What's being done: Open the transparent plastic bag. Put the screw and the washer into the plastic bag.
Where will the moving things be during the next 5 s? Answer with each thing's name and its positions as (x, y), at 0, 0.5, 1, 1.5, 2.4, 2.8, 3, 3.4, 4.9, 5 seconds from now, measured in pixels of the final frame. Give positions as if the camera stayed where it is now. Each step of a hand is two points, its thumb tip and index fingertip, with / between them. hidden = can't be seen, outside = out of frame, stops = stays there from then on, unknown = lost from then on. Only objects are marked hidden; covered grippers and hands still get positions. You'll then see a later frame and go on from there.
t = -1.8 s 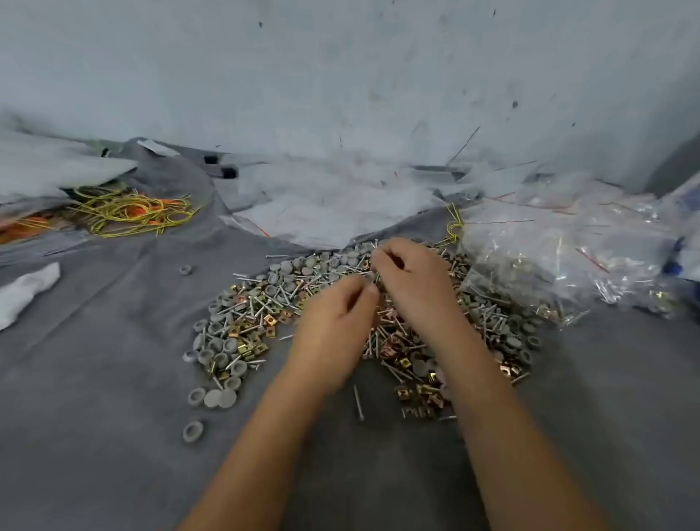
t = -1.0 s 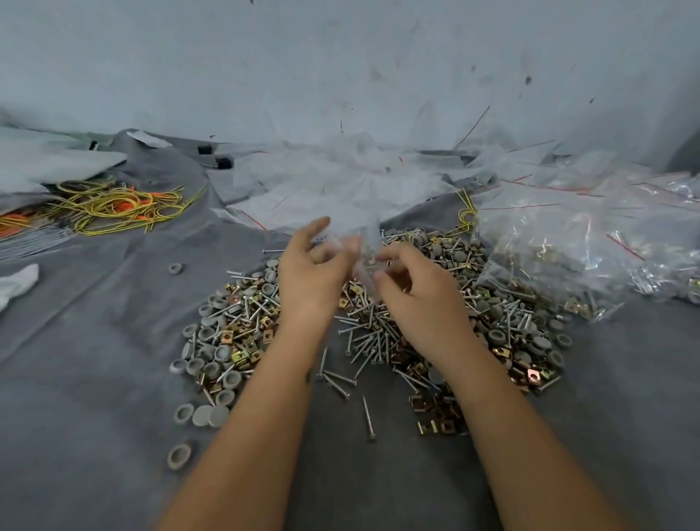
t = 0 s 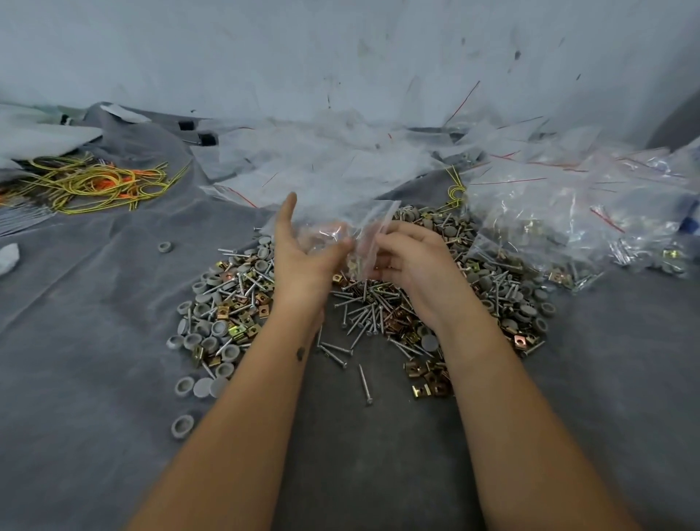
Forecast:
transparent zip bag: (339, 228) (336, 239) (345, 232) (353, 222) (342, 210) (340, 228) (326, 233) (313, 244) (328, 244) (334, 244)
left hand: (353, 246)/(298, 196) (302, 241)/(223, 198) (376, 248)/(371, 236) (371, 249)/(374, 231) (352, 231)/(364, 212) (308, 225)/(329, 192) (291, 228)/(316, 198) (297, 261)/(303, 220) (320, 237)/(318, 234) (322, 240)/(317, 240)
right hand: (374, 241)/(362, 236) (380, 247)/(371, 236) (368, 243)/(356, 245) (373, 237)/(364, 235) (359, 243)/(347, 228) (352, 235)/(348, 224) (356, 240)/(344, 217) (363, 275)/(352, 274) (383, 272)/(350, 268) (370, 285)/(343, 280)

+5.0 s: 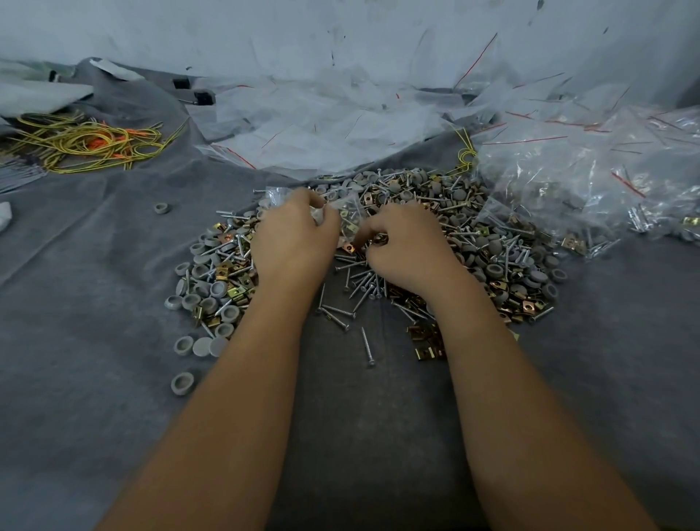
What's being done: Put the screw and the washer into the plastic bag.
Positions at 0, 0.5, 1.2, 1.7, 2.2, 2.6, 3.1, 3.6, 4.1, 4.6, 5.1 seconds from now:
transparent zip bag: (337, 206) (337, 208) (337, 207) (331, 208) (345, 210) (343, 197) (331, 200) (332, 202) (332, 203) (353, 196) (334, 200)
silver screw: hidden hidden hidden (364, 232) (360, 213) (351, 211) hidden hidden hidden hidden hidden
silver screw: hidden hidden hidden hidden hidden hidden hidden hidden (367, 230) (354, 210) hidden
left hand: (324, 201)/(319, 201) (327, 208)/(325, 222) (319, 206)/(319, 215) (314, 206)/(317, 214) (335, 203)/(338, 212) (335, 192)/(339, 201) (313, 195)/(314, 203) (311, 199)/(314, 207) (310, 202)/(314, 209) (343, 198)/(349, 207) (309, 193)/(312, 198)
right hand: (374, 249)/(346, 244) (359, 245)/(348, 244) (360, 249)/(347, 242) (372, 225)/(360, 218) (362, 207)/(364, 207) (354, 211)/(347, 201) (387, 224)/(359, 227) (353, 248)/(343, 244) (367, 232)/(362, 228) (351, 212)/(353, 204) (376, 219)/(352, 218)

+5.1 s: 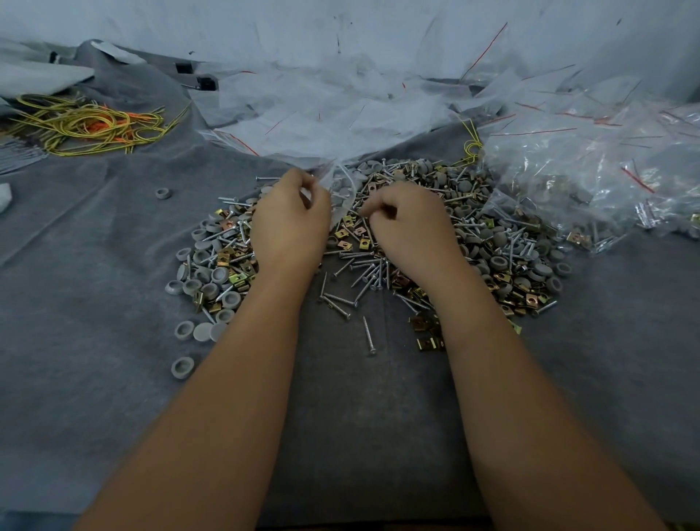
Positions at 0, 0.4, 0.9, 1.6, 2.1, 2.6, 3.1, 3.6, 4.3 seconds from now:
transparent zip bag: (338, 188) (335, 190) (337, 189) (350, 197) (352, 190) (343, 186) (345, 189) (350, 197) (352, 184)
silver screw: hidden hidden (356, 251) (373, 196) hidden hidden hidden hidden hidden
silver screw: hidden hidden hidden hidden hidden hidden (352, 233) (388, 184) (352, 196)
left hand: (313, 181)/(315, 186) (312, 186)/(319, 193) (313, 187)/(320, 196) (332, 193)/(337, 200) (337, 183)/(340, 192) (322, 181)/(323, 189) (324, 184)/(327, 194) (329, 186)/(333, 197) (337, 180)/(341, 189)
right hand: (381, 208)/(356, 207) (354, 253)/(334, 239) (349, 242)/(344, 238) (383, 195)/(367, 189) (364, 189)/(363, 162) (351, 246)/(346, 234) (355, 230)/(355, 224) (393, 185)/(386, 180) (358, 196)/(354, 182)

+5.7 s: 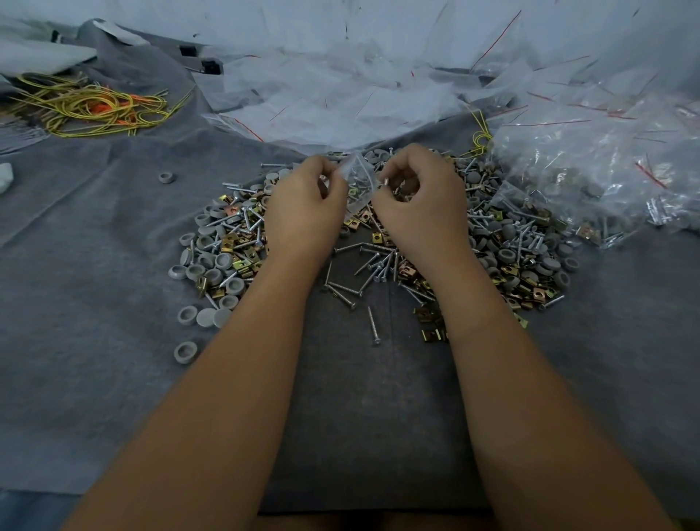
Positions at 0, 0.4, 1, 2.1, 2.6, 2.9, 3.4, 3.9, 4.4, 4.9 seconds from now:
transparent zip bag: (355, 181) (359, 174) (344, 174) (360, 174) (355, 179) (322, 167) (314, 163) (325, 165) (362, 184) (320, 169)
silver screw: (380, 185) (363, 182) hidden hidden hidden hidden hidden hidden hidden hidden
silver screw: (348, 247) (348, 247) (342, 246) (360, 193) hidden hidden hidden hidden hidden hidden
square brass washer: hidden hidden hidden hidden hidden hidden hidden (370, 213) (372, 173) hidden
left hand: (334, 171)/(338, 180) (344, 171)/(347, 182) (317, 166)/(323, 178) (348, 174)/(349, 188) (329, 168)/(336, 182) (296, 157)/(306, 167) (284, 153)/(292, 156) (301, 156)/(310, 159) (344, 173)/(355, 174) (294, 158)/(306, 157)
right hand: (382, 190)/(380, 183) (366, 186)/(363, 169) (344, 250)/(340, 243) (364, 199)/(348, 193) (378, 178)/(370, 151) (382, 196)/(364, 188) (354, 229)/(348, 219) (359, 205)/(363, 208) (381, 167)/(369, 160) (339, 223)/(329, 219)

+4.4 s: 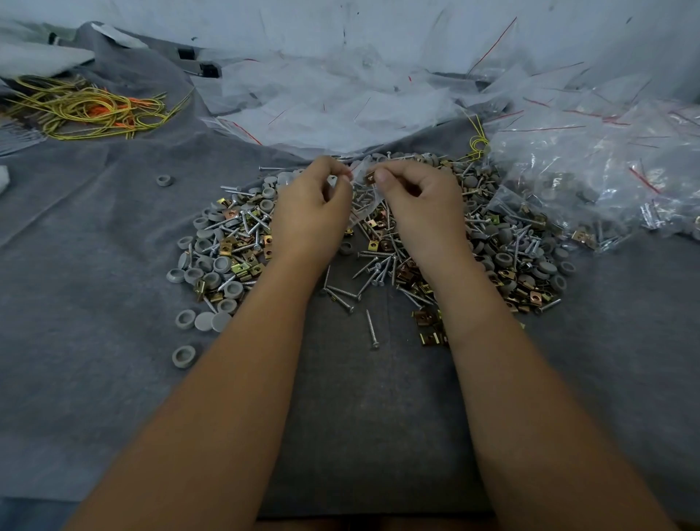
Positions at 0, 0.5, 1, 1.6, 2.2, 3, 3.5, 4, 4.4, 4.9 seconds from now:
transparent zip bag: (360, 188) (318, 173) (321, 173) (323, 173) (347, 181) (352, 185) (351, 185) (342, 181) (356, 183) (363, 182)
square brass washer: hidden hidden hidden (343, 230) (375, 187) hidden hidden hidden hidden hidden
square brass washer: hidden hidden hidden hidden hidden hidden (365, 230) (378, 194) (379, 181) (374, 183)
left hand: (343, 177)/(353, 178) (293, 162)/(304, 161) (294, 166)/(304, 165) (295, 166)/(306, 165) (325, 170)/(335, 170) (331, 174)/(342, 177) (330, 173)/(342, 178) (317, 176)/(318, 162) (341, 194)/(366, 190) (367, 192)/(370, 197)
right hand: (379, 171)/(368, 165) (338, 227)/(327, 222) (303, 255)/(321, 247) (332, 235)/(344, 229) (377, 189)/(373, 174) (377, 235)/(359, 234) (365, 225)/(351, 220) (380, 197)/(372, 181) (380, 189)/(380, 165) (378, 189)/(377, 174)

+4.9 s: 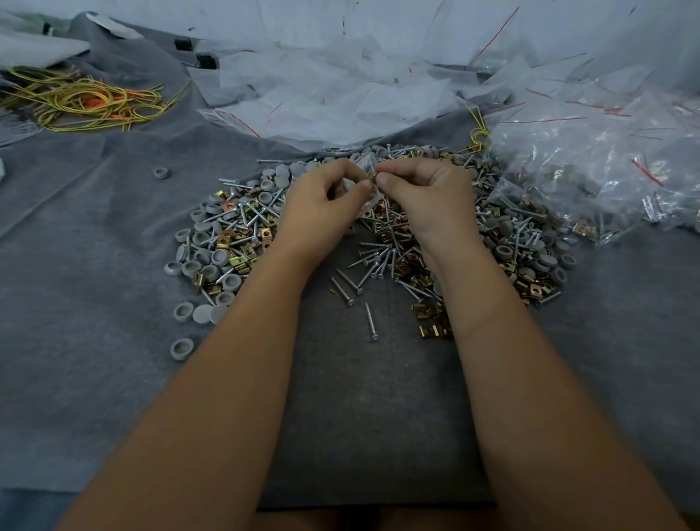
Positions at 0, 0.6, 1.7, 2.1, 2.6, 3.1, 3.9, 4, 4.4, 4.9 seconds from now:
transparent zip bag: (362, 173) (364, 177) (340, 170) (354, 174) (339, 173) (346, 175) (348, 176) (348, 176) (348, 177) (357, 180)
square brass washer: hidden hidden (375, 191) (369, 172) hidden hidden hidden hidden hidden hidden
square brass washer: hidden hidden hidden hidden hidden hidden hidden hidden (357, 221) (390, 151)
left hand: (366, 184)/(370, 189) (364, 178)/(369, 189) (324, 172)/(344, 170) (342, 183)/(347, 161) (318, 163)/(330, 165) (326, 168)/(339, 169) (325, 167)/(337, 170) (325, 166)/(336, 171) (327, 166)/(338, 172) (339, 172)/(353, 175)
right hand: (377, 180)/(376, 166) (387, 175)/(385, 163) (379, 199)/(372, 190) (379, 179)/(370, 164) (392, 183)/(373, 168) (377, 214)/(355, 207) (410, 196)/(389, 185) (394, 197)/(376, 194) (356, 213)/(353, 214) (391, 156)/(392, 147)

